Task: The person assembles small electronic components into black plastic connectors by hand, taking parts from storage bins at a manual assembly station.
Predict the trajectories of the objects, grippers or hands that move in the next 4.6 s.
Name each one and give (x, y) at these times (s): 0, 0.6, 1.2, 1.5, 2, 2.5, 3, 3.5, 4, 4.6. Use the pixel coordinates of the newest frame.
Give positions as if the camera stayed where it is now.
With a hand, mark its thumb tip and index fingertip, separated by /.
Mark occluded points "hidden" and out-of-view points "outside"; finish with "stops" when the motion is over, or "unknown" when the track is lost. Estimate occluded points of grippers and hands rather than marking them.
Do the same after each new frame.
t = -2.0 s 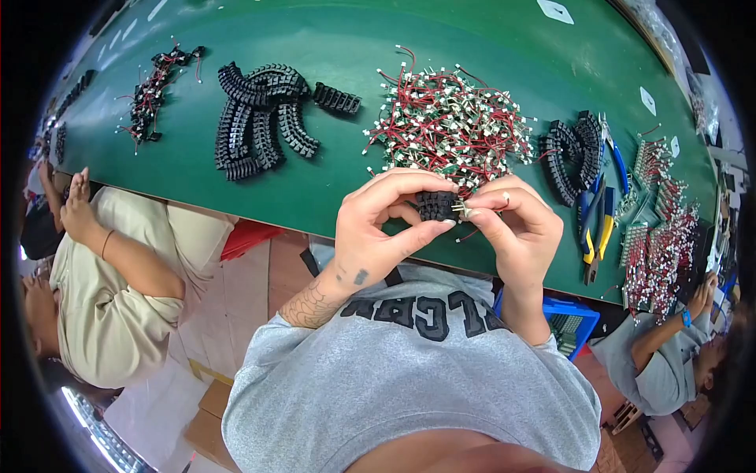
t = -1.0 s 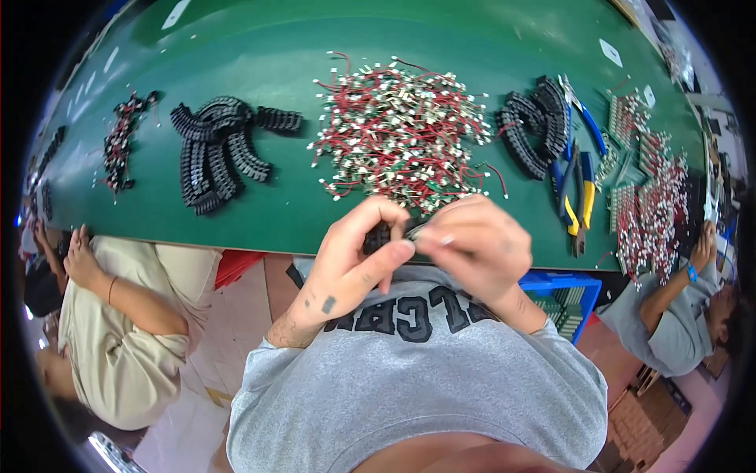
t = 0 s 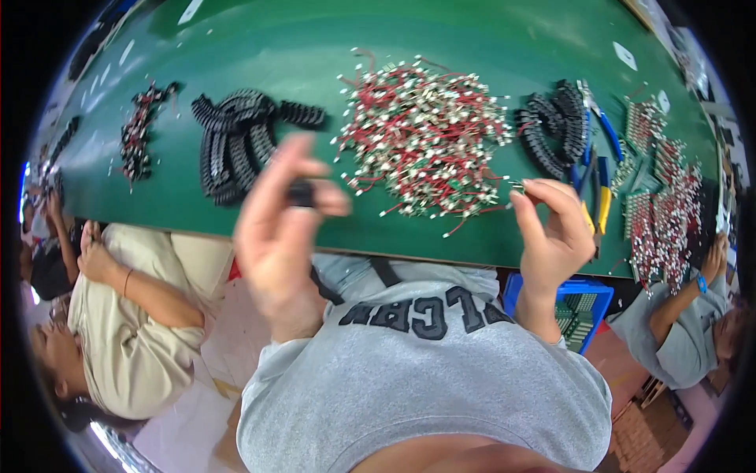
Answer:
short stack of black connectors: (301, 193) (423, 217) (433, 225) (415, 224) (407, 216) (250, 211) (157, 214) (391, 231) (438, 191) (423, 175)
single black connector: hidden hidden hidden (459, 221) (478, 221) (340, 244) hidden hidden hidden hidden
small red-wired circuit board: (517, 188) (449, 220) (448, 220) (426, 226) (390, 237) (356, 247) hidden hidden hidden hidden
small red-wired circuit board: hidden hidden hidden hidden hidden hidden hidden (517, 168) (525, 171) (468, 207)
left hand: (309, 206)/(299, 143) (434, 245)/(426, 195) (437, 241)/(441, 207) (441, 254)/(429, 201) (423, 239)/(422, 207) (348, 255)/(346, 224) (143, 200)/(148, 180) (381, 251)/(407, 214) (402, 184)/(442, 164) (402, 175)/(438, 153)
right hand: (506, 199)/(520, 184) (451, 228)/(456, 216) (451, 234)/(452, 225) (454, 230)/(459, 217) (472, 232)/(480, 222) (478, 265)/(477, 247) (506, 179)/(502, 159) (523, 176)/(526, 163) (527, 177)/(531, 167) (464, 208)/(474, 188)

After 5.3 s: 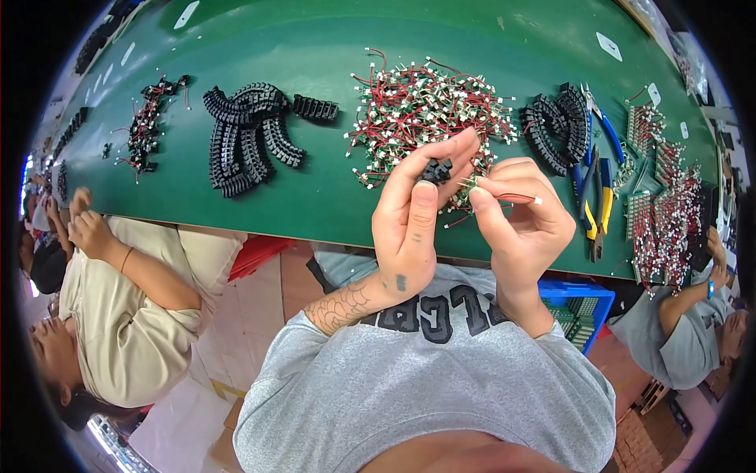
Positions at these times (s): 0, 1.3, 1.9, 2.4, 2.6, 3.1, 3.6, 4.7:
short stack of black connectors: (436, 171) (436, 171) (438, 175) (447, 176) hidden hidden hidden (387, 179)
single black connector: hidden hidden hidden hidden (489, 181) (332, 166) hidden hidden
small red-wired circuit board: (475, 187) (457, 179) (455, 177) (460, 181) (495, 178) (349, 169) hidden hidden
left hand: (430, 187)/(448, 136) (437, 180)/(447, 149) (444, 187)/(453, 150) (444, 194)/(448, 156) (458, 209)/(459, 156) (332, 165)/(341, 153) (182, 166)/(173, 158) (394, 196)/(395, 154)
right hand: (470, 195)/(476, 189) (462, 193)/(475, 190) (459, 191)/(466, 185) (456, 190)/(461, 179) (475, 191)/(484, 177) (475, 200)/(476, 172) (525, 149)/(527, 134) (517, 187)/(522, 182)

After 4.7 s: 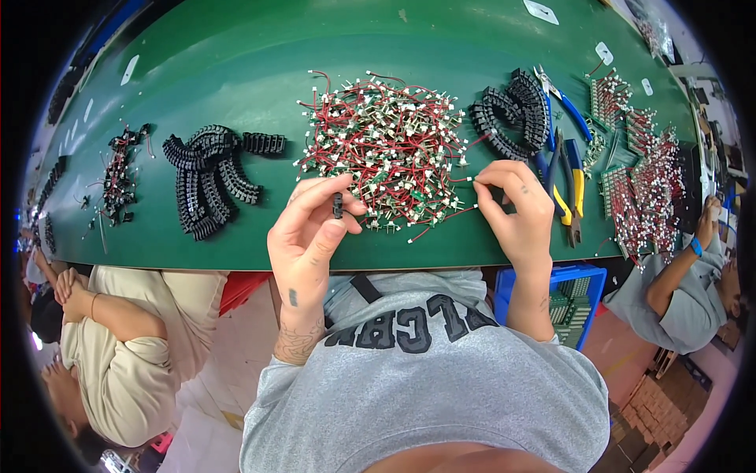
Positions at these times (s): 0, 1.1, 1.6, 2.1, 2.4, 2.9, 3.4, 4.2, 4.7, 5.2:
short stack of black connectors: (338, 206) (396, 229) (408, 235) (423, 226) (427, 219) (432, 225) (433, 221) (427, 225) hidden hidden
small red-wired circuit board: (471, 180) (511, 194) (489, 188) (500, 200) (471, 223) (453, 219) (447, 214) (433, 216) hidden hidden
left hand: (346, 222)/(343, 178) (393, 247)/(394, 202) (400, 252)/(406, 209) (419, 244)/(424, 200) (421, 243)/(423, 195) (428, 246)/(428, 198) (431, 242)/(432, 197) (427, 249)/(429, 211) (138, 193)/(126, 185) (242, 148)/(231, 121)
right hand: (479, 187)/(482, 181) (519, 205)/(520, 189) (492, 201)/(493, 191) (499, 205)/(501, 188) (468, 228)/(472, 208) (445, 221)/(455, 212) (450, 215)/(457, 211) (437, 233)/(442, 222) (511, 209)/(506, 198) (502, 205)/(503, 204)

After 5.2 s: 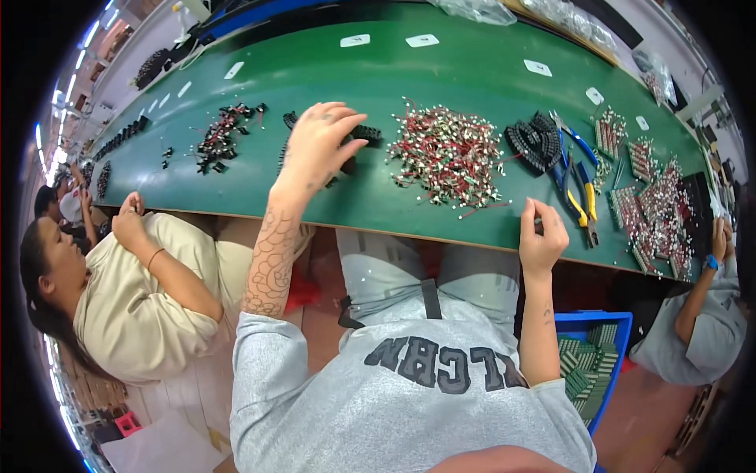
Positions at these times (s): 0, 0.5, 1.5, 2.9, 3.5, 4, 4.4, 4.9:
short strip of black connectors: (366, 135) (412, 160) (381, 201) (386, 184) (443, 197) (448, 198) (452, 207) (453, 211)
small red-wired circuit board: hidden hidden (501, 169) (509, 165) (487, 183) (487, 191) (481, 189) (482, 198)
left hand: (350, 132)/(348, 111) (408, 176)/(413, 144) (392, 211)/(382, 177) (394, 188)/(388, 168) (448, 201)/(451, 172) (453, 204)/(463, 180) (460, 216)/(460, 183) (463, 223)/(465, 191)

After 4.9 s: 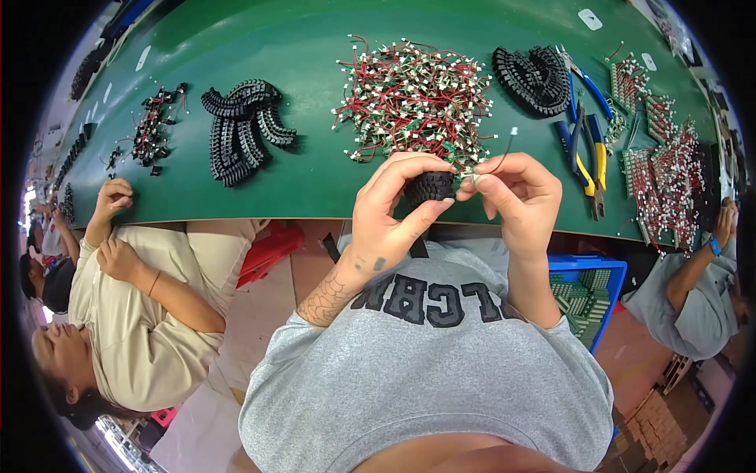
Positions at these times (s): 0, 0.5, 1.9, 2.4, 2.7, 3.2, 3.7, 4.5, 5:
short strip of black connectors: (430, 187) (434, 189) (370, 207) (168, 178) (317, 174) (443, 189) (439, 186) stops
small red-wired circuit board: (468, 176) (464, 179) (406, 198) hidden hidden hidden hidden hidden hidden
small red-wired circuit board: hidden hidden hidden (452, 153) (470, 141) (522, 135) (511, 154) (460, 176) (463, 176)
left hand: (442, 209)/(444, 169) (447, 209)/(448, 172) (405, 212)/(403, 191) (169, 148)/(163, 152) (317, 176)/(332, 124) (439, 192)/(461, 164) (435, 192)/(453, 164) (442, 203)/(439, 163) (447, 206)/(445, 167)
right hand: (475, 184)/(476, 171) (461, 186)/(468, 180) (443, 214)/(438, 192) (467, 157)/(465, 144) (477, 152)/(482, 139) (520, 143)/(525, 127) (511, 159)/(509, 142) (464, 189)/(464, 174) (463, 187)/(464, 174)

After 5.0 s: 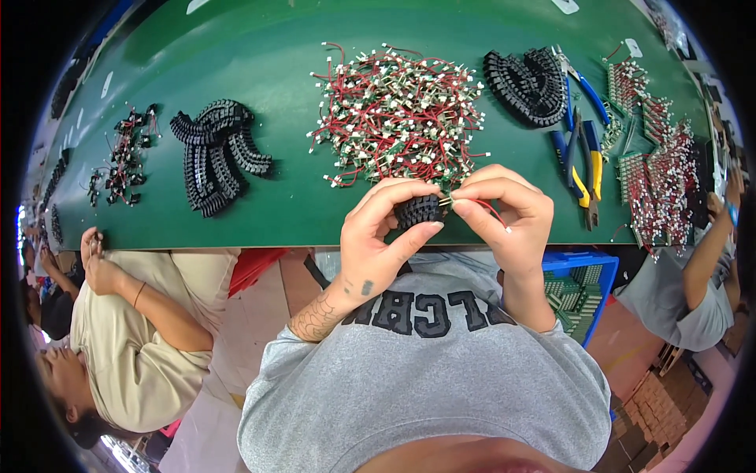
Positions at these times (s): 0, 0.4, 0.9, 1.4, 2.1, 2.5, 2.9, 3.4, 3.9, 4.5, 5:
short strip of black connectors: (419, 212) (420, 213) (427, 214) (433, 212) (370, 213) (333, 214) (299, 216) (412, 215) (430, 213) (446, 210) (444, 208)
small red-wired circuit board: (451, 200) (454, 207) (457, 207) (456, 201) (236, 201) hidden hidden hidden hidden hidden hidden
small red-wired circuit board: hidden hidden hidden hidden hidden hidden hidden (520, 158) (534, 167) (488, 197) (471, 202)
left hand: (434, 231)/(432, 190) (437, 230)/(434, 190) (443, 230)/(442, 192) (442, 230)/(444, 193) (223, 190)/(236, 201) (129, 203)/(136, 197) (296, 233)/(309, 177) (413, 237)/(427, 192) (431, 236)/(434, 187) (450, 233)/(448, 185) (445, 226)/(452, 189)
right hand: (451, 210)/(453, 198) (456, 215)/(458, 205) (460, 216)/(463, 208) (453, 206)/(456, 200) (509, 197)/(509, 175) (492, 194)/(488, 181) (504, 190)/(504, 176) (524, 171)/(524, 148) (529, 178)/(542, 148) (490, 206)/(493, 192) (471, 210)/(474, 200)

